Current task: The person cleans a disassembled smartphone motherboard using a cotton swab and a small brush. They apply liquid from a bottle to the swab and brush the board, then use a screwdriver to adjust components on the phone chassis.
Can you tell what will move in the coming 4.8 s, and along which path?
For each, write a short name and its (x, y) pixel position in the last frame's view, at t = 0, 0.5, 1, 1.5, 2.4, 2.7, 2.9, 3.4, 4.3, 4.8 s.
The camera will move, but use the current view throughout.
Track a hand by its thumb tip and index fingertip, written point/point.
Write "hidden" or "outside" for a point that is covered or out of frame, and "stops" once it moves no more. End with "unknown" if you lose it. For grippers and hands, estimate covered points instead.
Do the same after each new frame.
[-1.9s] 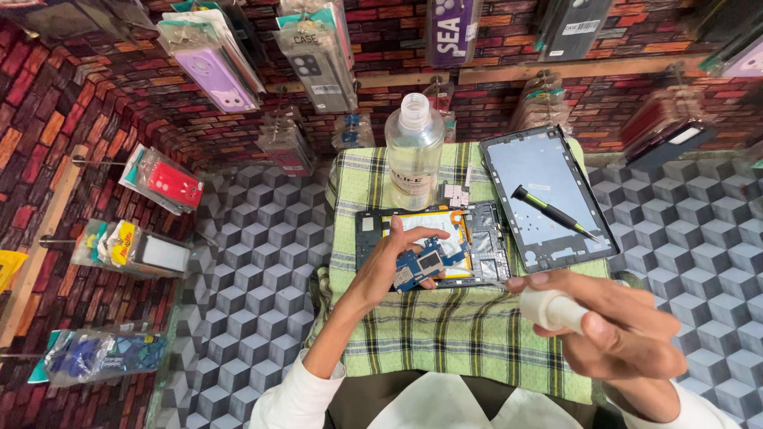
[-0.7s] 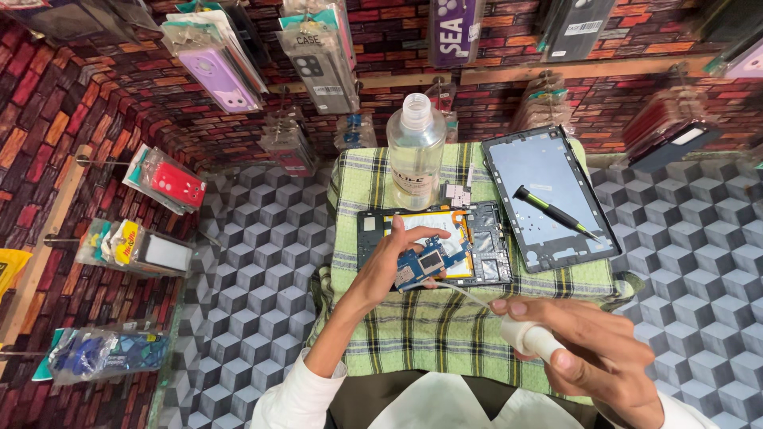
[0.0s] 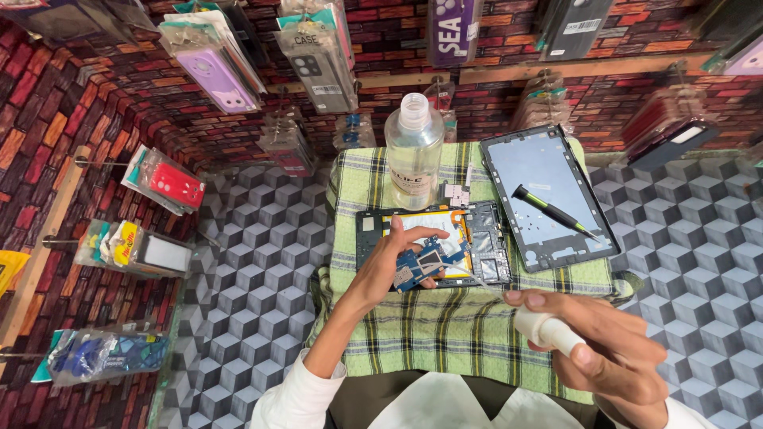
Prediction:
white spray pump cap with tube: (544, 330) (565, 349) (532, 340) (543, 330) (578, 313) (593, 306) (580, 302) (574, 298) (570, 313) (536, 316)
right hand: (539, 337)/(559, 341) (550, 335)/(557, 320) (532, 323)/(556, 348) (543, 322)/(556, 331) (573, 289)/(638, 320) (594, 293)/(649, 312) (583, 278)/(636, 308) (572, 283)/(626, 310) (571, 309)/(604, 301) (549, 304)/(579, 320)

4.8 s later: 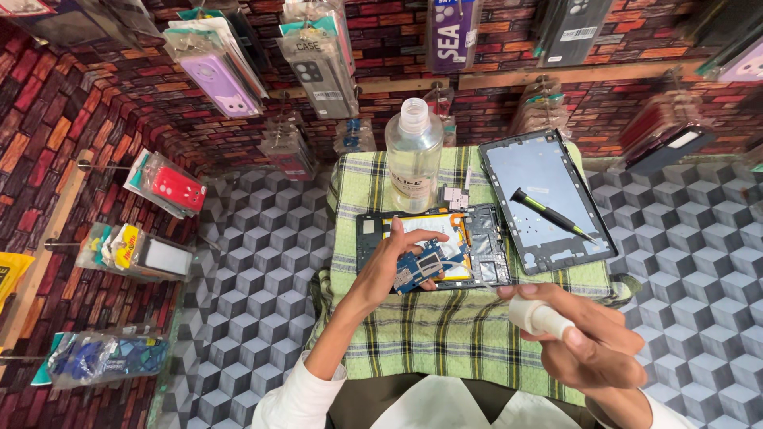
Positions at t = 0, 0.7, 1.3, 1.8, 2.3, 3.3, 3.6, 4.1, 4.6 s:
white spray pump cap with tube: (534, 317) (532, 322) (552, 327) (525, 316) (561, 320) (474, 287) (455, 297) (445, 292) (433, 288)
right hand: (547, 305)/(576, 321) (530, 311)/(561, 323) (558, 301)/(558, 296) (526, 308)/(555, 316) (562, 299)/(619, 325) (445, 310)/(462, 283) (439, 291)/(441, 274) (433, 281)/(431, 270) (423, 297)/(426, 273)

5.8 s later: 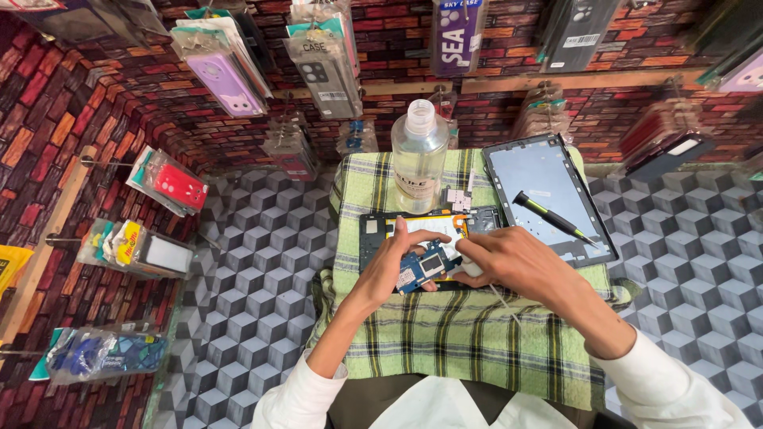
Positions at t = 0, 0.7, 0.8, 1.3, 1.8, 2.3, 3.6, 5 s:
blue circuit board: (429, 265) (433, 263) (437, 254) (476, 243) (485, 238) (492, 233) (477, 232) (480, 239)
white spray pump cap with tube: (472, 267) (472, 266) (484, 256) (526, 243) (539, 237) (538, 232) (509, 252) outside
left hand: (399, 218)/(448, 242) (437, 237)/(454, 239) (446, 242)/(457, 232) (481, 229)/(495, 218) (496, 222)/(510, 215) (475, 193)/(518, 204) (449, 176)/(510, 205) (486, 219)/(489, 201)
right hand: (457, 280)/(469, 254) (462, 280)/(466, 250) (473, 272)/(475, 241) (508, 259)/(518, 226) (521, 252)/(533, 218) (520, 250)/(521, 204) (499, 262)/(511, 238) (689, 76)/(730, 21)

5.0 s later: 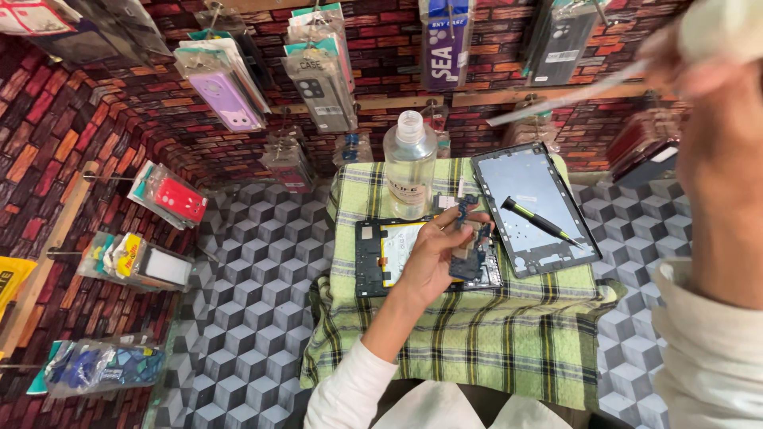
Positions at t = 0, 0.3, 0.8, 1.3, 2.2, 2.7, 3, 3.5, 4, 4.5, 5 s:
white spray pump cap with tube: (718, 30) (500, 21) (469, 11) (405, 79) (413, 108) (414, 119) (414, 119) (416, 118) (415, 116) (410, 117) (418, 88)
left hand: (474, 223)/(478, 206) (442, 205)/(459, 199) (436, 202)/(463, 210) (432, 199)/(466, 210) (432, 203)/(463, 185) (431, 203)/(464, 188) (431, 203)/(464, 185) (427, 204)/(468, 203) (430, 202)/(472, 202) (435, 207)/(442, 236) (430, 225)/(449, 206)
right hand: (642, 86)/(673, 39) outside (489, 12)/outside (409, 93)/(393, 53) (410, 120)/(401, 91) (416, 140)/(405, 103) (414, 139)/(405, 102) (416, 136)/(406, 102) (413, 134)/(408, 98) (411, 136)/(406, 103) (416, 113)/(418, 67)

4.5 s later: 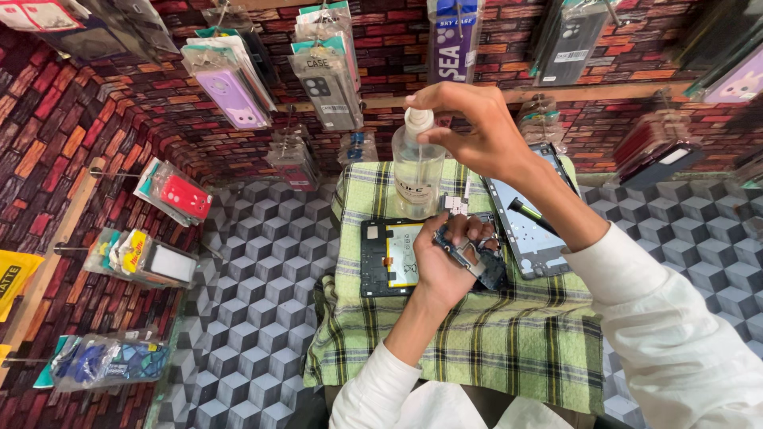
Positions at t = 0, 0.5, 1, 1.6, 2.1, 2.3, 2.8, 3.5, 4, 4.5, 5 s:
blue circuit board: (469, 255) (468, 256) (468, 253) (471, 256) (470, 257) (470, 257) (468, 256) (470, 256) (469, 253) (470, 254) (479, 278)
white spray pump cap with tube: (418, 119) (427, 90) (705, 23) (597, 205) (577, 208) (591, 205) (619, 214) (572, 210) (505, 206) (573, 197) outside
left hand: (442, 210)/(449, 240) (436, 229)/(456, 210) (425, 215)/(453, 200) (430, 213)/(463, 193) (428, 214)/(464, 195) (428, 214)/(463, 196) (431, 220)/(460, 197) (430, 216)/(465, 198) (425, 213)/(464, 197) (437, 231)/(459, 209) (447, 244)/(452, 235)
right hand: (419, 139)/(414, 104) (425, 115)/(427, 68) (626, 88)/(701, 30) (586, 223)/(626, 182) (577, 220)/(606, 196) (582, 217)/(626, 182) (611, 225)/(649, 206) (565, 220)/(614, 195) (509, 212)/(524, 198) (565, 210)/(613, 184) outside/(753, 178)

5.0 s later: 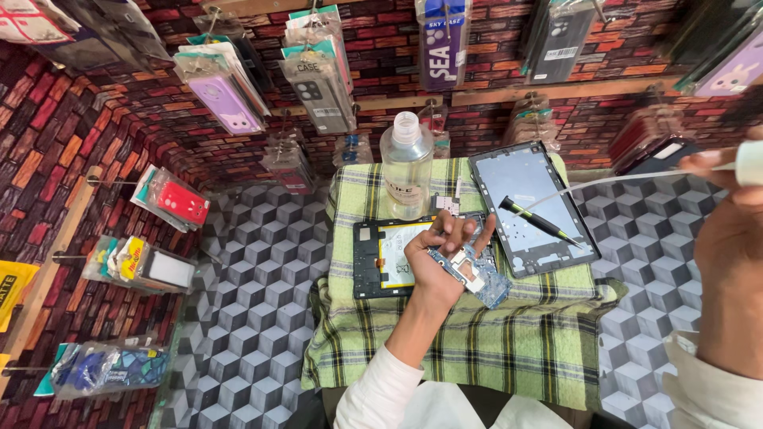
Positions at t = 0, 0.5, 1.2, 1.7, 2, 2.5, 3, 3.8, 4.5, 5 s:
blue circuit board: (471, 274) (480, 262) (488, 249) (492, 255) (491, 259) (487, 260) stops
white spray pump cap with tube: (748, 164) (747, 180) (743, 179) (629, 201) (677, 160) (514, 2) (503, 6) (399, 110) (410, 115) (413, 114)
left hand: (438, 241)/(443, 232) (430, 240)/(440, 237) (442, 233)/(446, 225) (443, 237)/(454, 221) (443, 242)/(454, 225) stops
right hand: (752, 186)/(734, 167) (748, 205)/(736, 175) (734, 203)/(731, 176) (622, 210)/(675, 201) (665, 184)/(737, 142) (520, 26)/outside (539, 21)/outside (397, 130)/(397, 84) (399, 138)/(415, 92) (486, 205)/(499, 171)

